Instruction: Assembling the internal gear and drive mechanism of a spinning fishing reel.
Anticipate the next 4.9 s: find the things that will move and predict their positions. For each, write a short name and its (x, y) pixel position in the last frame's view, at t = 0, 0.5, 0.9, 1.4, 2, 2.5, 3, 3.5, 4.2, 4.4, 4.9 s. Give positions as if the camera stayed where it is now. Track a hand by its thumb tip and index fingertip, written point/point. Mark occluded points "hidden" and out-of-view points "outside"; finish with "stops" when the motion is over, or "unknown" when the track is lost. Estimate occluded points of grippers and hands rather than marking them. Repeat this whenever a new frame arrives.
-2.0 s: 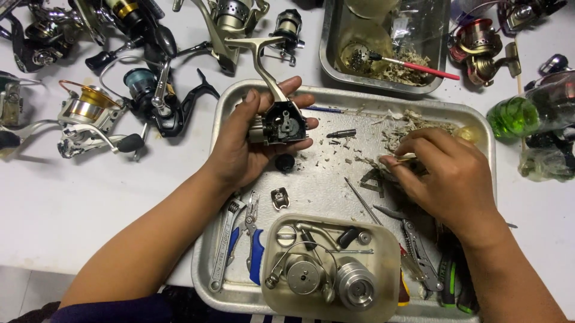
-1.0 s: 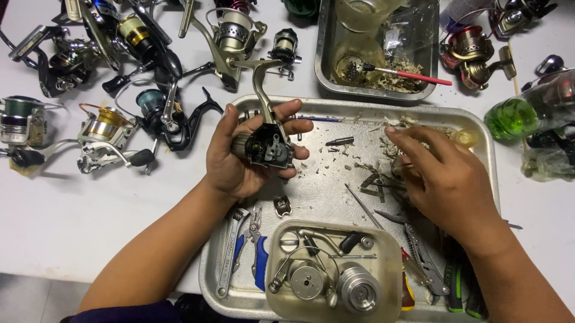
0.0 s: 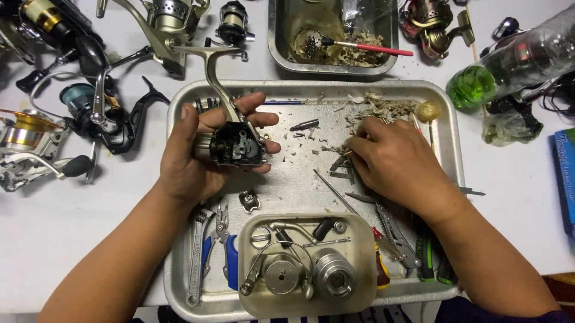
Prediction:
open spinning reel body with silver foot: (236, 143) (225, 125) (222, 119) (220, 115) (220, 116) (226, 119) (254, 151) (259, 156) stops
thin wooden stick: hidden (369, 148) (364, 138) (338, 122) hidden hidden (392, 126) (344, 169) (328, 180) (331, 178) (326, 182)
left hand: (190, 107)/(262, 98) (176, 92)/(244, 82) (173, 86)/(235, 77) (177, 85)/(234, 77) (176, 86)/(232, 76) (181, 88)/(236, 78) (233, 121)/(284, 112) (244, 130)/(288, 120) (229, 128)/(288, 118) stops
right hand: (355, 154)/(352, 148) (366, 143)/(357, 134) (360, 133)/(369, 133) (338, 116)/(332, 103) (327, 104)/(329, 101) (368, 76)/(337, 79) (345, 128)/(340, 115) (302, 170)/(290, 162) (287, 175)/(277, 168) (290, 174)/(280, 168) (286, 174)/(275, 170)

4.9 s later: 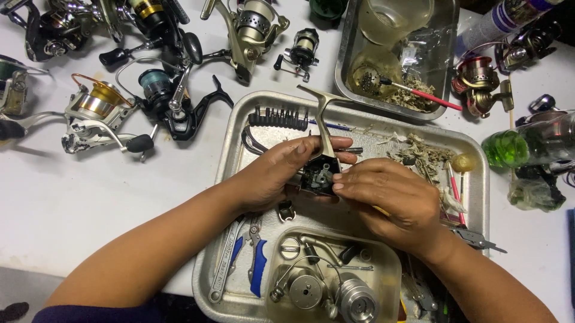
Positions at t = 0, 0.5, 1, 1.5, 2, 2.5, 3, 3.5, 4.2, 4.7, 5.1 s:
open spinning reel body with silver foot: (320, 174) (320, 175) (317, 166) (301, 142) (299, 142) (300, 145) (331, 174) (339, 146) (298, 144) (283, 133) (258, 113)
thin wooden stick: (382, 211) (382, 212) (414, 183) (389, 197) (371, 206) stops
left hand: (311, 143)/(348, 144) (309, 143)/(348, 144) (309, 134)/(342, 135) (272, 102)/(318, 110) (269, 98)/(319, 109) (273, 100)/(320, 112) (328, 113)/(367, 151) (334, 107)/(353, 121) (295, 133)/(315, 115) (280, 125)/(298, 98) (249, 99)/(270, 73)
right hand: (345, 195)/(337, 189) (345, 195)/(337, 189) (383, 178)/(391, 169) (409, 208)/(407, 169) (454, 155)/(452, 139) (427, 150)/(422, 122) (417, 114)/(426, 62) (408, 89)/(400, 59) (512, 135)/(509, 121) (452, 207)/(457, 195) (452, 206)/(453, 201)

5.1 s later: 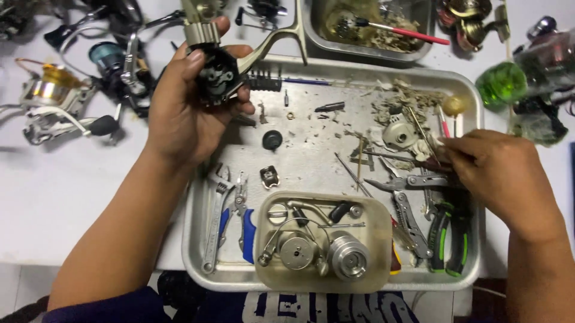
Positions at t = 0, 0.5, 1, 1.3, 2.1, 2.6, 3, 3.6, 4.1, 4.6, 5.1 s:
open spinning reel body with silver foot: (217, 74) (216, 73) (207, 67) (218, 71) (249, 96) (251, 97) (220, 74) (203, 67) (218, 74) (229, 80) (256, 104)
round black drive gear: (271, 140) (271, 140) (271, 141) (274, 141) (399, 99) (383, 93) (319, 114) (262, 141) stops
thin metal main shaft: (420, 132) (420, 132) (420, 132) (420, 132) (420, 132) (420, 132) (420, 132) (420, 132) (420, 132) (420, 132) (464, 121)
left hand: (200, 56)/(224, 25) (199, 50)/(225, 20) (185, 44)/(214, 19) (194, 47)/(222, 26) (236, 80)/(260, 57) (238, 79)/(261, 60) (195, 56)/(224, 29) (178, 53)/(206, 20) (201, 62)/(229, 33) (213, 71)/(239, 39) (250, 95)/(268, 65)
right hand: (445, 153)/(446, 147) (424, 122)/(419, 107) (269, 150)/(262, 136) (270, 153)/(271, 139) (400, 115)/(408, 85) (382, 102)/(385, 82) (316, 121)/(313, 104) (280, 123)/(278, 98) (467, 121)/(471, 111) (448, 131)/(447, 128) (439, 125)/(434, 132)

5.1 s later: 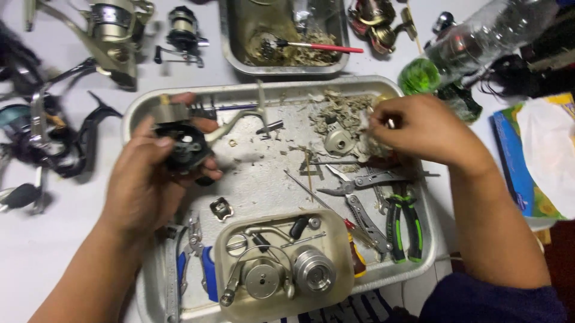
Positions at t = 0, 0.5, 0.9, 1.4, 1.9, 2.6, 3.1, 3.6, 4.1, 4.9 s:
open spinning reel body with silver foot: (183, 146) (215, 165) (225, 180) (231, 185) (234, 190) (239, 191) stops
thin metal main shaft: (389, 121) (391, 76) (338, 89) (275, 112) (255, 133) (252, 140) (246, 146) (255, 129) (259, 128) (259, 133)
left hand: (172, 141)/(190, 104) (212, 165)/(229, 130) (225, 180)/(246, 138) (228, 188)/(254, 141) (231, 192)/(260, 149) (233, 193)/(263, 152) (231, 191)/(264, 152) (230, 188)/(260, 146) stops
right hand: (369, 128)/(368, 135) (398, 98)/(389, 87) (362, 95)/(337, 81) (300, 107)/(288, 101) (278, 122)/(257, 118) (277, 120)/(260, 120) (265, 127)/(250, 136) (267, 103)/(256, 88) (264, 112)/(258, 89) (265, 122)/(258, 101)

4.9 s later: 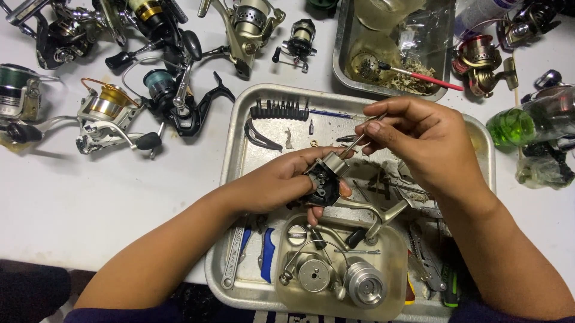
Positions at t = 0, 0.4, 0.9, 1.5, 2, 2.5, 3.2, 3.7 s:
right hand: (369, 130)/(366, 111) (367, 132)/(367, 116) (366, 134)/(368, 115) (365, 134)/(363, 118) (363, 136)/(361, 117) (360, 136)/(356, 116) (361, 137)/(355, 119) (361, 139)/(355, 123)

